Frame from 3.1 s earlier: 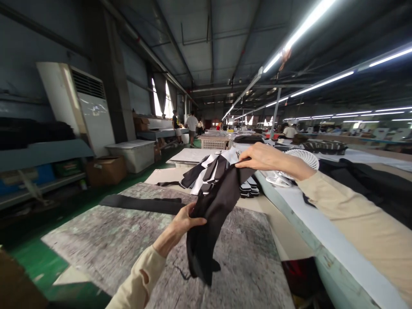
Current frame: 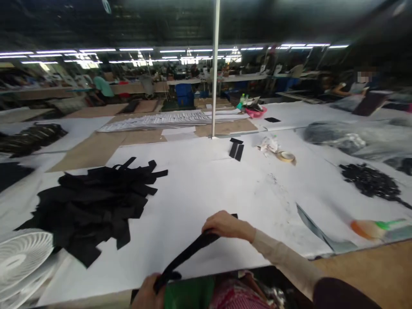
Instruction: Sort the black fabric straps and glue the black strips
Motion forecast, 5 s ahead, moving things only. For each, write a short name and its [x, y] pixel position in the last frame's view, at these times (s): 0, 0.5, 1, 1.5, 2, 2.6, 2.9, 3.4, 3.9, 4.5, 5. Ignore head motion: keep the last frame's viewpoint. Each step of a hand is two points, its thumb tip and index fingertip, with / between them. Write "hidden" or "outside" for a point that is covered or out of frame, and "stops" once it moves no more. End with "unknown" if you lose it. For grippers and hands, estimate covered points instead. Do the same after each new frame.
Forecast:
black fabric strap: [190, 251] [179, 252] [174, 218] [181, 233] [193, 218] [195, 207] [189, 199] [196, 195] [212, 201] [184, 172] [199, 213]
black fabric strap: [193, 248] [225, 213] [223, 207] [221, 211] [218, 205] stops
black fabric strap: [193, 248] [225, 213] [223, 207] [221, 211] [218, 205] stops
left hand: [169, 276]/[172, 270] [173, 253]/[177, 243] [201, 212]/[205, 206] [182, 231]/[184, 234] [193, 230]/[190, 235] [179, 214]/[179, 217] [190, 212]/[193, 213] [163, 209]/[163, 210] [166, 246]/[164, 248] [201, 189]/[201, 189] [170, 226]/[168, 228]
right hand: [207, 232]/[203, 234] [246, 215]/[238, 209] [233, 218]/[229, 212] [239, 219]/[240, 209] [212, 214]/[216, 221] [227, 220]/[230, 214] [200, 220]/[208, 207] [249, 211]/[251, 215] [274, 202]/[275, 206] [193, 207]/[196, 187] [255, 247]/[256, 250]

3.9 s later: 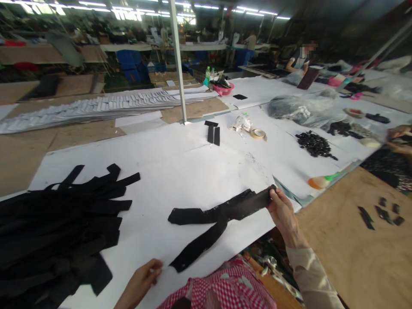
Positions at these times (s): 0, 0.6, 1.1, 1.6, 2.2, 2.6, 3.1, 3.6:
black fabric strap: [222, 221] [206, 250] [208, 240] [219, 228] stops
left hand: [165, 269]/[162, 269] [197, 201]/[195, 198] [162, 243]/[160, 244] [173, 241]/[174, 241] [180, 217]/[183, 214] [178, 237]/[178, 232] [181, 213]/[183, 213] [193, 215]/[191, 216]
right hand: [271, 190]/[269, 191] [194, 229]/[189, 199] [253, 230]/[253, 231] [263, 215]/[265, 214] [247, 198]/[242, 191] [224, 202]/[220, 200] [192, 223]/[188, 209] [193, 220]/[188, 206]

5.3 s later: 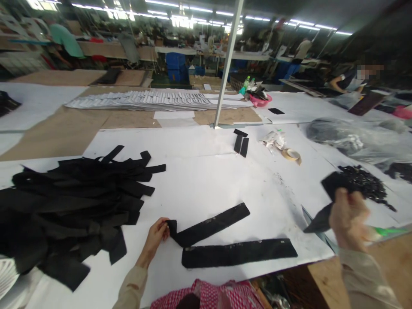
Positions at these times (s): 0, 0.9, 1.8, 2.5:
black fabric strap: [207, 228] [229, 222] stops
black fabric strap: [332, 193] hidden [227, 222] [224, 207]
left hand: [169, 222]/[171, 222] [192, 214]/[192, 205] [187, 200]/[187, 201] [185, 205]/[185, 201]

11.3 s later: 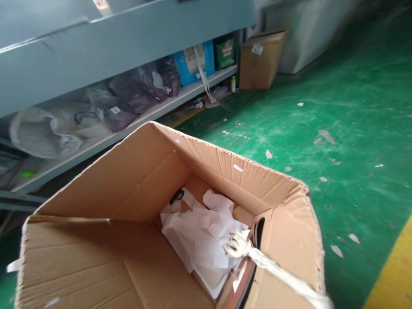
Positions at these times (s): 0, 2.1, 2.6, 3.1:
white fabric scrap: [218, 204] [189, 188] [102, 209] hidden

